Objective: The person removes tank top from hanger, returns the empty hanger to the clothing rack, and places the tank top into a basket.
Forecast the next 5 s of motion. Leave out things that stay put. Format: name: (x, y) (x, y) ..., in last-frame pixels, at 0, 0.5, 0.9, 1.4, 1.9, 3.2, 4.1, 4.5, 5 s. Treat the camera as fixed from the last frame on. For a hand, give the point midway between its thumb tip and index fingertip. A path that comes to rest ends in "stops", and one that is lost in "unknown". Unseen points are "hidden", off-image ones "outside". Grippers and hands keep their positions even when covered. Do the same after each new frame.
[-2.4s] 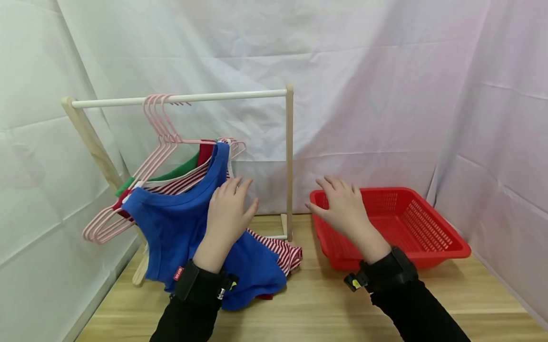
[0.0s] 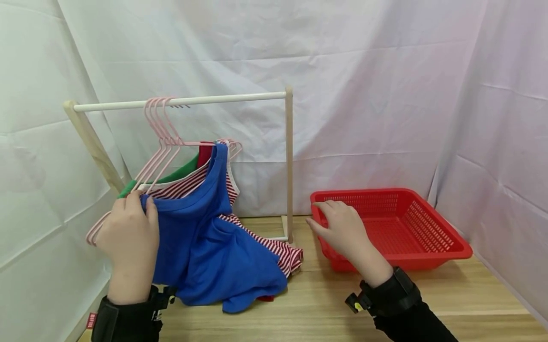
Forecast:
blue tank top: (205, 236) (204, 234) (204, 232) (202, 228) (201, 231) (216, 250) (226, 262) (234, 263) (239, 265)
pink plastic hanger: (181, 159) (180, 157) (178, 155) (180, 150) (181, 153) (207, 174) (242, 194) (257, 197) (279, 206)
left hand: (140, 197) (140, 205) (139, 201) (138, 198) (138, 199) (151, 222) (181, 223) (190, 223) (212, 226)
right hand: (311, 216) (309, 218) (304, 218) (293, 213) (291, 215) (303, 202) (307, 199) (310, 204) (307, 208)

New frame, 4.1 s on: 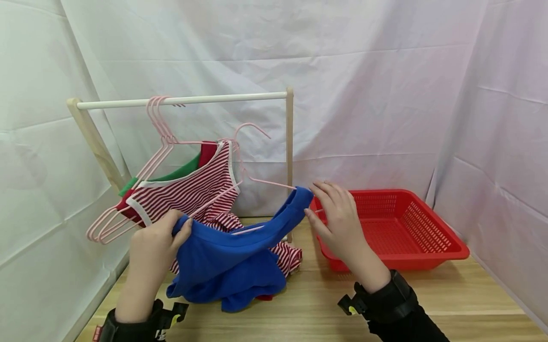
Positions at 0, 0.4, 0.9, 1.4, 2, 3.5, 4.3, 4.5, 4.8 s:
blue tank top: (231, 261) (239, 262) (243, 265) (251, 265) (255, 262) (251, 258) stops
pink plastic hanger: (243, 194) (258, 197) (280, 205) (295, 211) (304, 211) (321, 213) (327, 214) stops
left hand: (183, 222) (192, 222) (214, 226) (232, 227) (237, 227) (219, 222) (215, 226) stops
right hand: (309, 199) (312, 204) (308, 208) (305, 205) (311, 204) (334, 209) (339, 213) stops

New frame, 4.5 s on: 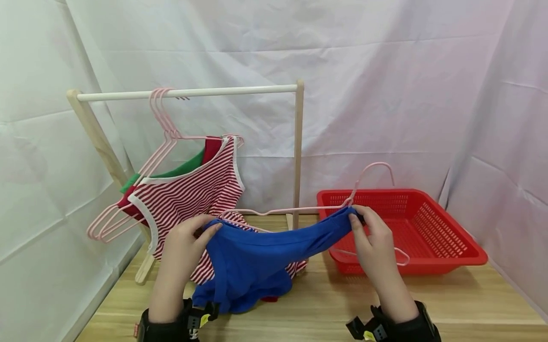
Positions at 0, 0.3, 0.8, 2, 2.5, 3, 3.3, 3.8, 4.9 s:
pink plastic hanger: (339, 216) (338, 216) (331, 218) (319, 218) (303, 208) (288, 202) (283, 200) (273, 199) (253, 196)
left hand: (217, 225) (220, 225) (233, 226) (225, 228) (208, 224) (191, 224) (186, 224) (174, 224) (149, 227)
right hand: (351, 214) (350, 215) (343, 216) (335, 219) (338, 218) (340, 217) (340, 217) (340, 217) (346, 216)

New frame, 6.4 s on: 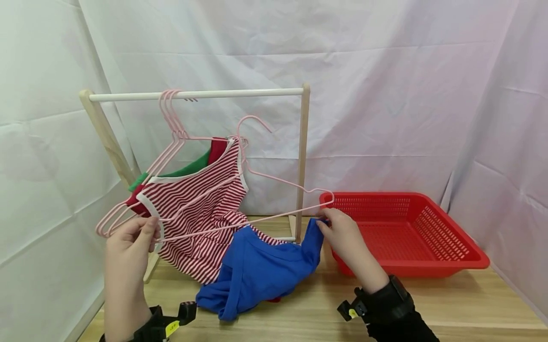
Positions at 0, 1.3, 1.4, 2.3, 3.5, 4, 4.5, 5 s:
pink plastic hanger: (244, 185) (265, 191) (262, 194) (236, 169) (262, 151) (263, 151) (268, 150) (271, 149)
left hand: (154, 222) (165, 227) (161, 229) (146, 215) (200, 200) (205, 197) (202, 198) (216, 208)
right hand: (318, 220) (332, 229) (334, 230) (326, 224) (297, 217) (298, 220) (296, 223) (284, 236)

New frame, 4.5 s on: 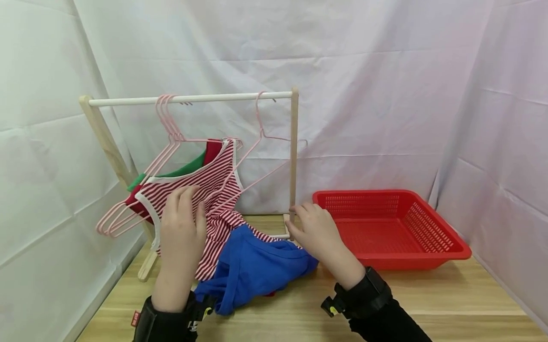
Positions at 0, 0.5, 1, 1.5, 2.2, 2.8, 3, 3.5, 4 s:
blue tank top: (255, 266) (255, 266) (255, 266) (249, 268) (254, 276) (258, 269) (263, 264) (273, 249) (289, 224)
left hand: (198, 196) (211, 204) (234, 225) (240, 238) (241, 240) (239, 239) (238, 239) (240, 237) (249, 230)
right hand: (288, 219) (277, 232) (259, 256) (253, 270) (268, 271) (280, 251) (284, 243) (296, 222) (315, 200)

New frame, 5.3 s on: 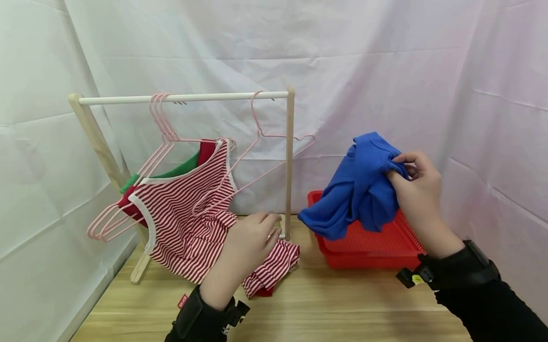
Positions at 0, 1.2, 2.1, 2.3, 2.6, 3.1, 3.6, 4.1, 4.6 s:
blue tank top: (361, 187) (357, 207) (339, 218) (340, 221) (337, 224) (333, 226) (332, 227) (332, 230) (328, 233)
left hand: (279, 225) (290, 233) (287, 234) (288, 234) (288, 235) (288, 236) (288, 236) (271, 225) (246, 209)
right hand: (397, 164) (385, 184) (355, 202) (354, 207) (349, 214) (340, 223) (339, 227) (336, 217) (318, 205)

